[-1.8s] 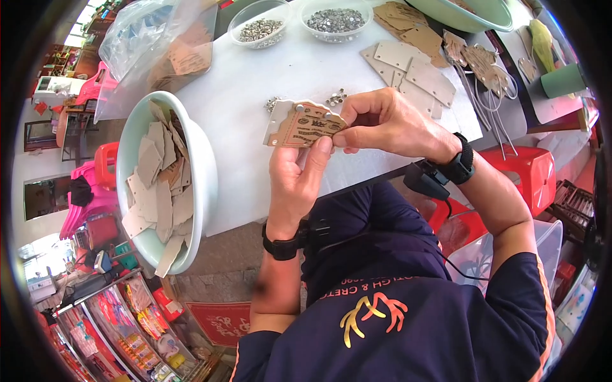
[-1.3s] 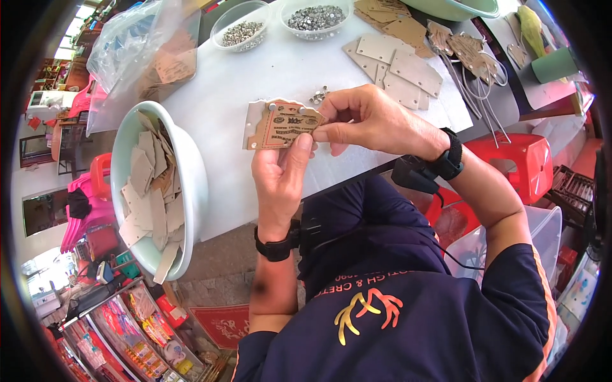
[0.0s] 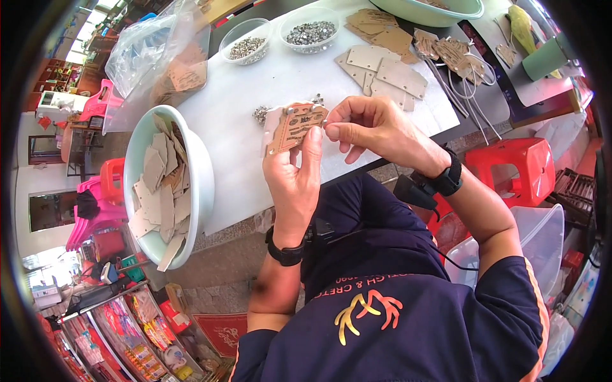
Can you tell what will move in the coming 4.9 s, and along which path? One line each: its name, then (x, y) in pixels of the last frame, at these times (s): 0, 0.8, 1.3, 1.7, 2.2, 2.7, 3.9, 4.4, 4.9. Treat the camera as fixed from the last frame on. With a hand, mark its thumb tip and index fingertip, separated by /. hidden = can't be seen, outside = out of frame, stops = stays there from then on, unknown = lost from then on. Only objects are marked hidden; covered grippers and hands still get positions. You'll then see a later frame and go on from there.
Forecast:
riveted grey and brown layered tag: (295, 126) (348, 161) (386, 158) (477, 133) (510, 132) (506, 127) (502, 122) (512, 125) (512, 125)
left hand: (314, 131)/(313, 117) (326, 152)/(340, 122) (359, 121)/(357, 120) (464, 91)/(454, 93) (491, 86)/(488, 84) (487, 120)/(486, 113) (482, 130)/(485, 118) (482, 131)/(486, 119) (489, 136)/(496, 119)
right hand: (332, 128)/(328, 130) (352, 125)/(346, 135) (383, 129)/(372, 130) (473, 98)/(463, 104) (509, 110)/(504, 115) (496, 105)/(493, 106) (498, 121)/(495, 111) (502, 99)/(500, 89) (426, 80)/(420, 67)

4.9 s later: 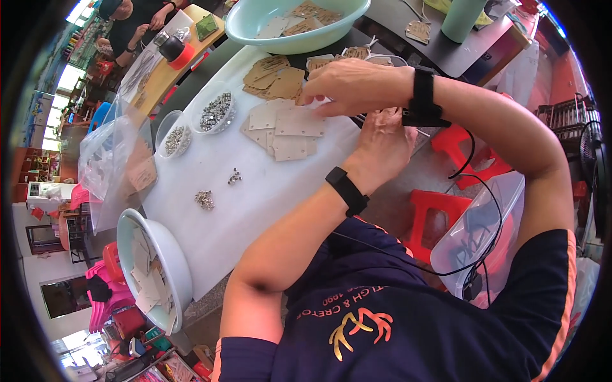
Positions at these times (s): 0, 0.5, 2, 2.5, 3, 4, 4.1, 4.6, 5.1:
riveted grey and brown layered tag: (434, 112) (434, 112) (434, 112) (434, 112) (434, 112) (429, 107) (427, 93) outside hidden
plain grey card with holes: (299, 122) (290, 123) (422, 89) (422, 87) (419, 88) (470, 118) (469, 103) (435, 139) (350, 139)
left hand: (415, 134)/(417, 112) (419, 144)/(410, 128) (412, 138)/(410, 112) (414, 138)/(412, 113) (415, 134)/(411, 114) (406, 113)/(411, 94) (396, 105)/(398, 91) (298, 12)/(308, 17) (294, 116)/(311, 110)
right hand: (321, 114)/(314, 102) (304, 135)/(294, 107) (411, 95)/(417, 80) (410, 96)/(419, 84) (409, 97)/(418, 89) (450, 90)/(447, 105) (455, 69)/(448, 87) (421, 101)/(415, 122) (359, 101)/(342, 117)

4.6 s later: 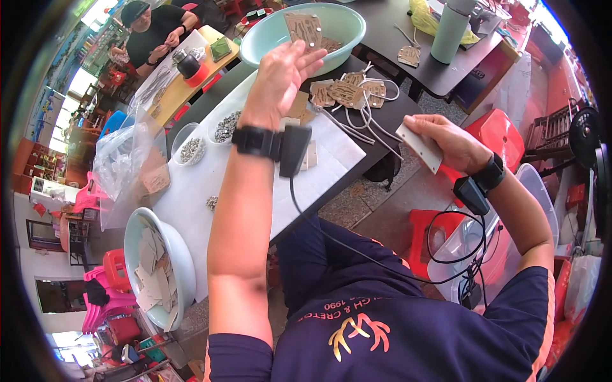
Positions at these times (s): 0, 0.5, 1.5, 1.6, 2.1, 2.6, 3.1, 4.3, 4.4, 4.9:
plain grey card with holes: (420, 147) (347, 146) (248, 237) (244, 233) (236, 231) (236, 232) (235, 221) (242, 221) (241, 223) (259, 233)
brown printed tag: (294, 104) (294, 104) (294, 104) (294, 104) (294, 104) (292, 104) (276, 125) (245, 222) (245, 224) (255, 214)
left hand: (306, 42)/(314, 46) (301, 128)/(315, 125) (244, 236)/(255, 224) (239, 234)/(250, 220) (229, 236)/(237, 219) (231, 238)/(238, 218) (238, 231)/(236, 205) (240, 228)/(247, 203) (235, 228)/(249, 203) (230, 224)/(268, 204)
right hand: (408, 116)/(404, 135) (353, 116)/(340, 130) (260, 219)/(263, 214) (274, 191)/(275, 186) (312, 113)/(312, 108) (310, 103)/(292, 94) (289, 119)/(292, 114) (261, 229)/(244, 210) (263, 230)/(245, 212) (266, 214)/(255, 188)

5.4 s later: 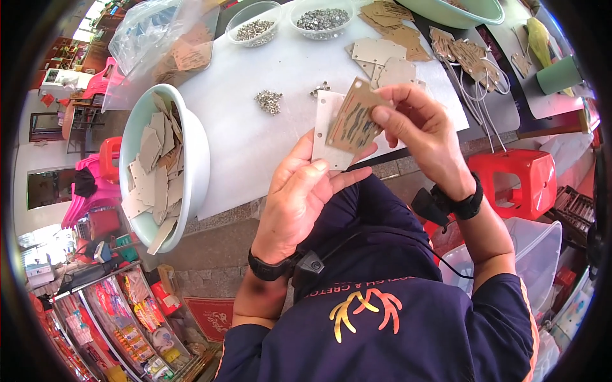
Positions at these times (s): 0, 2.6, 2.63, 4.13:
plain grey card with holes: (332, 134) (286, 140) (286, 140) (332, 205)
brown printed tag: (357, 117) (314, 137) (315, 137) (320, 178)
left hand: (326, 156)/(341, 118) (297, 139)/(302, 115) (297, 140)/(301, 115) (314, 153)/(319, 119)
right hand: (377, 112)/(372, 99) (339, 137)/(346, 105) (339, 138)/(346, 105) (327, 159)/(328, 151)

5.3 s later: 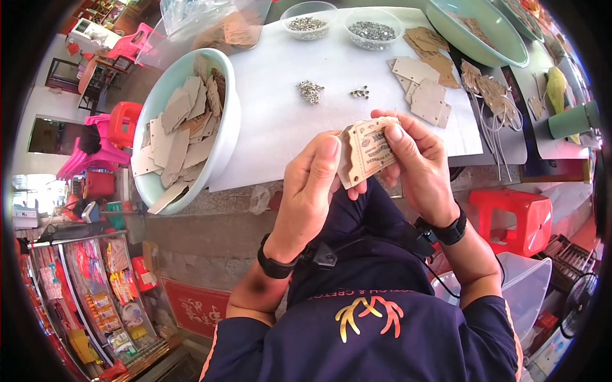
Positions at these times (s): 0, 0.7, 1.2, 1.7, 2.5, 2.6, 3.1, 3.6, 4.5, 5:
plain grey card with holes: (345, 159) (356, 163) (337, 144) (330, 134) (329, 133) (331, 132) (339, 132) (332, 130) (303, 143) (283, 143)
brown printed tag: (372, 149) (379, 159) (365, 148) (364, 141) (366, 140) (367, 140) (372, 138) (367, 139) (338, 146) (317, 146)
left hand: (323, 137)/(363, 140) (338, 154)/(354, 145) (342, 149)/(350, 139) (332, 134)/(346, 131) (338, 134)/(343, 125) (342, 136)/(347, 126) (351, 139)/(351, 123) (345, 135)/(348, 125) (316, 144)/(327, 140) (291, 144)/(302, 149)
right hand: (391, 126)/(374, 118) (396, 132)/(374, 137) (383, 128)/(377, 130) (380, 123)/(377, 116) (391, 113)/(366, 117) (392, 117)/(366, 125) (397, 118)/(375, 125) (397, 120)/(373, 122) (355, 132)/(342, 130) (372, 93)/(371, 78)

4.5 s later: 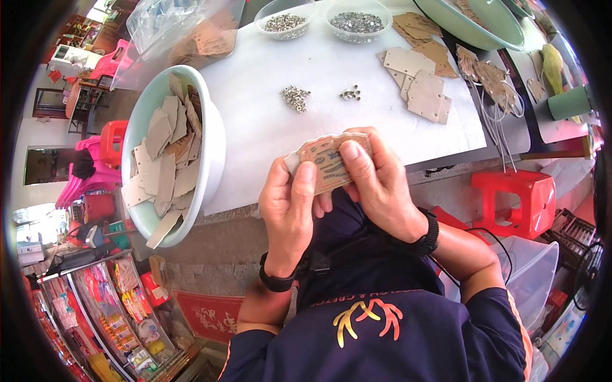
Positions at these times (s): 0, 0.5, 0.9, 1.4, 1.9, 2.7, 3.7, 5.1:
plain grey card with holes: (294, 163) (273, 161) (282, 168) (286, 166) (287, 166) (319, 165) (300, 173) (293, 167)
brown printed tag: (332, 161) (309, 160) (319, 172) (321, 171) (324, 170) (357, 176) (334, 175) (327, 172)
small metal rivet: hidden hidden hidden hidden (318, 116) (329, 140) (326, 114) hidden
left hand: (307, 163)/(320, 155) (281, 161)/(294, 164) (293, 171)/(303, 167) (298, 170)/(306, 165) (297, 170)/(309, 165) (330, 174)/(329, 166) (312, 178)/(315, 160) (305, 174)/(309, 159)
right hand: (350, 146)/(334, 143) (364, 95)/(362, 79) (329, 96)/(332, 93) (319, 87)/(326, 83) (323, 114)/(327, 117) (338, 137)/(334, 141) (329, 112)/(334, 114) (323, 82)/(329, 80)

